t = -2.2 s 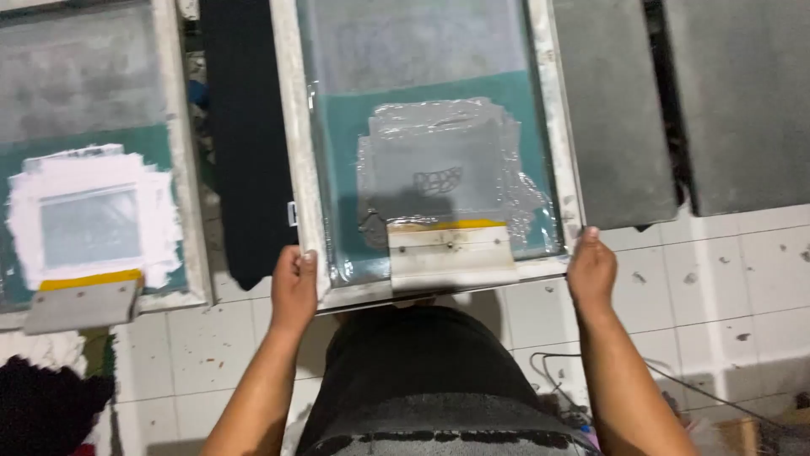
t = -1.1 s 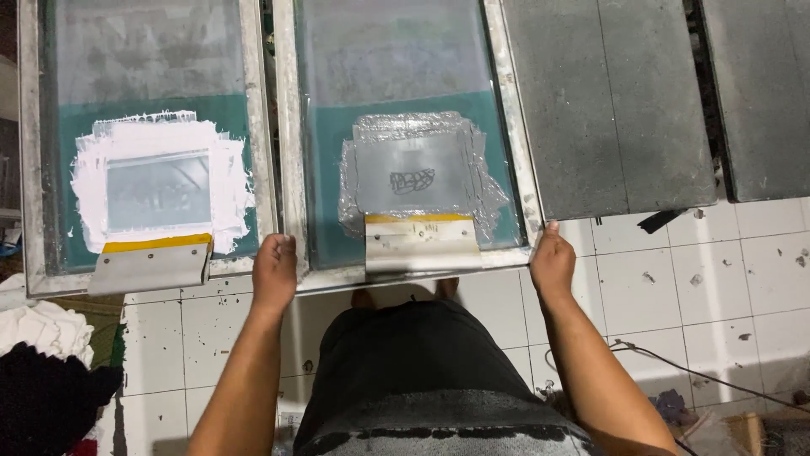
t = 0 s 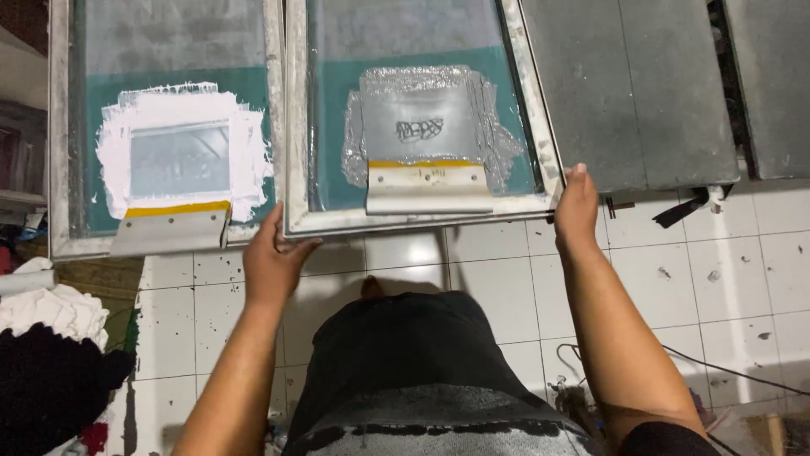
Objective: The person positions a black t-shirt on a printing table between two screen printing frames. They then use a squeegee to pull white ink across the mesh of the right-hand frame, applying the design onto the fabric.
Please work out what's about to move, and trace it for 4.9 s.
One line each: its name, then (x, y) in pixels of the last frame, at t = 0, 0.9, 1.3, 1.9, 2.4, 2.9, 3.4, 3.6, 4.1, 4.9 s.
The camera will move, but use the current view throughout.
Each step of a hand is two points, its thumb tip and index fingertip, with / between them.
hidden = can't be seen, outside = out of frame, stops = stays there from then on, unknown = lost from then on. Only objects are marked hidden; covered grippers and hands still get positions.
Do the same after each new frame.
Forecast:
screen printing frame with gray ink: (413, 76) (416, 64) (410, 78) (415, 52) (410, 70) (508, 57) (626, 49) (624, 54) stops
metal squeegee with yellow blade: (428, 187) (432, 150) (423, 190) (436, 137) (423, 190) (528, 190) (656, 166) (652, 172) stops
left hand: (323, 244)/(281, 205) (293, 206)/(248, 178) (322, 246)/(284, 224) (284, 194)/(241, 168) (287, 196)/(291, 211) (401, 204)/(399, 227) (547, 175)/(545, 202) (550, 182)/(550, 209) (546, 184)/(550, 209) (555, 180)/(553, 209)
right hand: (585, 167)/(563, 174) (647, 121)/(593, 138) (579, 182)/(551, 178) (662, 105)/(599, 122) (556, 164)/(544, 183) (677, 173)/(661, 200) (796, 146)/(783, 178) (787, 151)/(774, 182) (775, 162)/(759, 189) (785, 155)/(762, 161)

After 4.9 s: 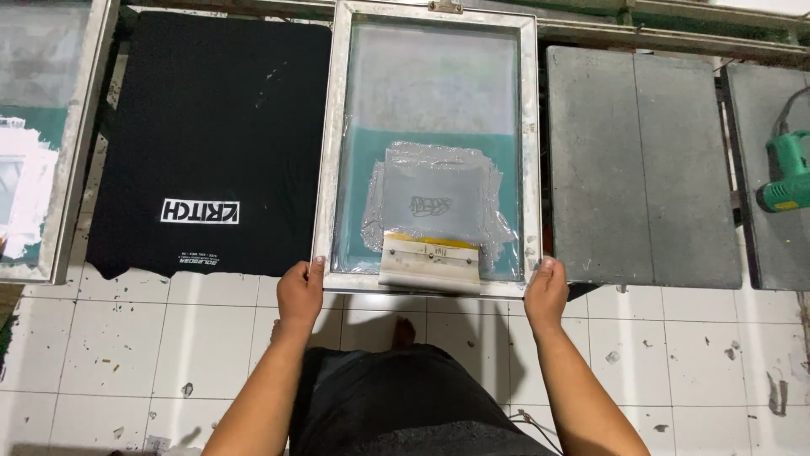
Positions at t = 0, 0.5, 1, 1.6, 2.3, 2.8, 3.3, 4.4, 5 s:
metal squeegee with yellow blade: (430, 262) (433, 263) (409, 262) stops
black t-shirt with white logo: (213, 144) (213, 144) (213, 144) (213, 144) (276, 154) (281, 155) (279, 162) (273, 160) (270, 154)
left hand: (316, 258)/(317, 285) (324, 260)/(319, 273) (208, 258)/(208, 259) (56, 257)/(101, 270) (63, 253)/(90, 258) (101, 267)/(115, 269) (66, 267)/(98, 272) (68, 281)/(96, 282) (53, 256)/(73, 254)
right hand: (550, 262)/(539, 264) (543, 263)/(548, 260) (421, 226)/(423, 221) (295, 276)/(301, 283) (273, 268)/(269, 275) (279, 264)/(277, 266) (277, 267)/(280, 273) (271, 281)/(274, 281) (260, 264)/(269, 259)

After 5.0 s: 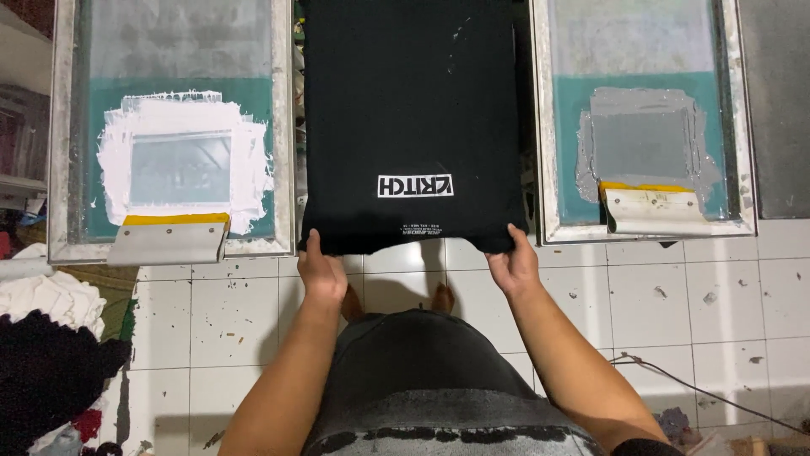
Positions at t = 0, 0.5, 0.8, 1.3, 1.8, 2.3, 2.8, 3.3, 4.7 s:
black t-shirt with white logo: (414, 117) (412, 116) (414, 124) (412, 124) (411, 124) (412, 131) (413, 128) (413, 135) (410, 137)
left hand: (312, 229)/(311, 227) (302, 216)/(300, 227) (315, 227)/(312, 237) (315, 242)/(314, 247) (314, 241)/(316, 249) (319, 259)/(324, 264) (315, 250)/(317, 256) (312, 261)/(309, 273) (319, 254)/(319, 256)
right hand: (506, 222)/(504, 217) (509, 198)/(507, 199) (498, 215)/(498, 217) (500, 226)/(501, 226) (500, 231)/(500, 230) (503, 240)/(501, 237) (507, 234)/(506, 232) (512, 246)/(509, 245) (499, 247)/(497, 246)

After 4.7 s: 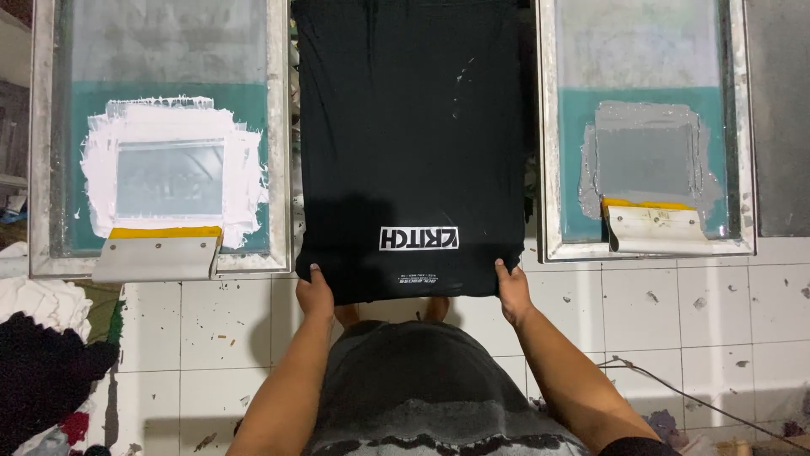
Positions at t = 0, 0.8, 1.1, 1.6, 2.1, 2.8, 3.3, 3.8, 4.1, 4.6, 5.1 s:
screen printing frame with gray ink: (645, 101) (645, 101) (645, 101) (645, 101) (645, 101) (645, 101) (644, 101) (659, 103) (575, 114) (423, 111) (415, 111)
metal squeegee with yellow blade: (654, 225) (654, 225) (654, 225) (654, 225) (654, 225) (654, 225) (654, 225) (665, 226) (584, 247) (434, 247) (420, 243)
black t-shirt with white logo: (410, 146) (410, 129) (411, 131) (409, 119) (409, 119) (409, 119) (409, 119) (409, 119) (409, 119) hidden hidden
left hand: (314, 265)/(314, 266) (329, 224)/(329, 227) (321, 235)/(323, 240) (339, 275)/(345, 292) (384, 246)/(388, 240) (539, 233)/(525, 237) (562, 233)/(535, 242) (557, 228)/(536, 251) (459, 257)/(456, 272) (296, 254)/(297, 278) (288, 237)/(294, 265)
right hand: (498, 258)/(496, 256) (489, 233)/(487, 237) (485, 228)/(484, 235) (485, 262)/(487, 270) (544, 291)/(535, 297) (769, 247)/(748, 248) (757, 217)/(742, 233) (791, 221)/(782, 253) (723, 243)/(698, 267) (568, 241)/(551, 265) (553, 237)/(535, 255)

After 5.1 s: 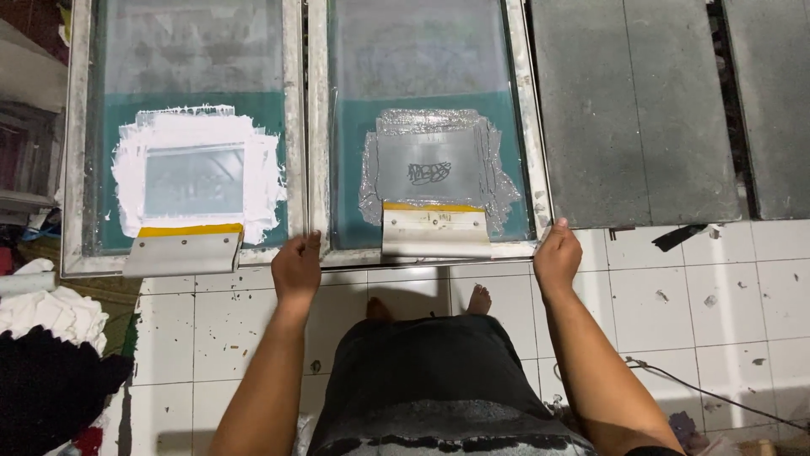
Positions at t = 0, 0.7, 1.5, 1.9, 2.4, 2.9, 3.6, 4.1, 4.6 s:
metal squeegee with yellow blade: (435, 232) (433, 232) (433, 232) (431, 233) (428, 226) (430, 184) (416, 169) (427, 170) (425, 164)
left hand: (311, 228)/(316, 256) (385, 275)/(363, 243) (388, 270)/(367, 232) (388, 271)/(368, 233) (389, 271)/(369, 234) (377, 271)/(368, 239) (404, 194)/(398, 161) (416, 176)/(413, 164) (416, 161)/(414, 151)
right hand: (562, 222)/(546, 241) (551, 224)/(543, 236) (458, 262)/(462, 251) (438, 267)/(435, 246) (439, 252)/(443, 234) (434, 195)/(445, 178) (432, 183)/(441, 169) stops

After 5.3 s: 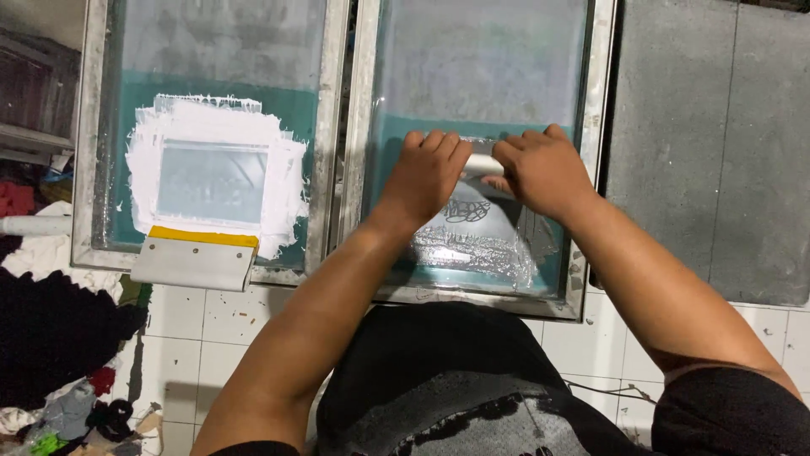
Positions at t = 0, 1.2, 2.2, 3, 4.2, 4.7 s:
metal squeegee with yellow blade: (481, 165) (470, 242) (480, 161) (469, 244) (479, 185) (473, 250)
left hand: (463, 160)/(458, 157) (447, 249)/(447, 236) (458, 175)/(459, 151) (446, 255)/(443, 253) (455, 188)/(454, 188) (449, 259)/(446, 252)
right hand: (489, 183)/(510, 165) (477, 259)/(489, 247) (489, 182)/(506, 164) (481, 274)/(488, 258) (485, 201)/(496, 195) (488, 273)/(495, 261)

